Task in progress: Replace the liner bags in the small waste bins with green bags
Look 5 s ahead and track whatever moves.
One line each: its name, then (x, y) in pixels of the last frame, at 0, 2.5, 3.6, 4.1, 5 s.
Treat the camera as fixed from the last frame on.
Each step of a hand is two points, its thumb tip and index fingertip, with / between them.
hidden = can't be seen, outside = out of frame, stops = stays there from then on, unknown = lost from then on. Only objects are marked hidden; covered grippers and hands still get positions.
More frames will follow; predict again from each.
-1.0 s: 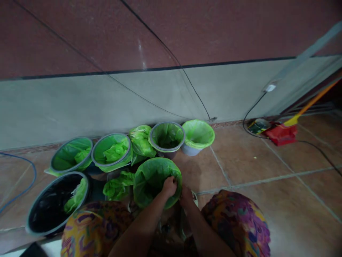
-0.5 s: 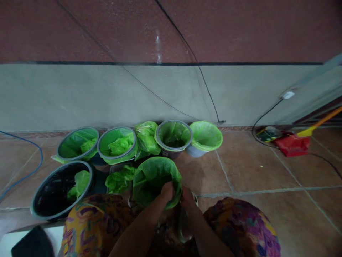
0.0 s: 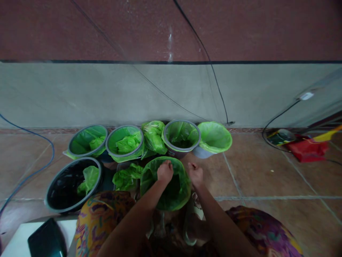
left hand: (171, 167)/(171, 165) (157, 146)/(158, 148) (153, 159)/(148, 151) (148, 157)/(151, 159) (160, 151)/(160, 156)
right hand: (190, 165)/(188, 165) (180, 155)/(179, 157) unknown

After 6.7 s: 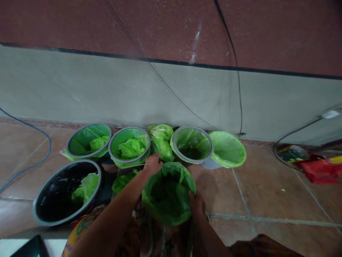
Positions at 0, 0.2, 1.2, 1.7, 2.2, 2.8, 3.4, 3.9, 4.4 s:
small waste bin with green liner bag: (169, 193) (170, 194) (171, 195) (171, 197) (175, 191) (175, 192) (175, 192) (177, 193) (171, 194)
left hand: (162, 163)/(162, 155) (167, 162)/(167, 158) (174, 166)/(174, 164) (170, 169)/(170, 167) (165, 163)/(164, 158) (164, 161)/(165, 164) (175, 160)/(175, 161) (170, 168)/(171, 162) (164, 163)/(162, 158)
right hand: (193, 191)/(192, 193) (194, 181)/(193, 180) (186, 168)/(184, 167) (183, 174)/(181, 173) (195, 188)/(198, 189) (194, 171)/(192, 172) (190, 167)/(188, 165) (188, 172)/(187, 171) (194, 189)/(198, 186)

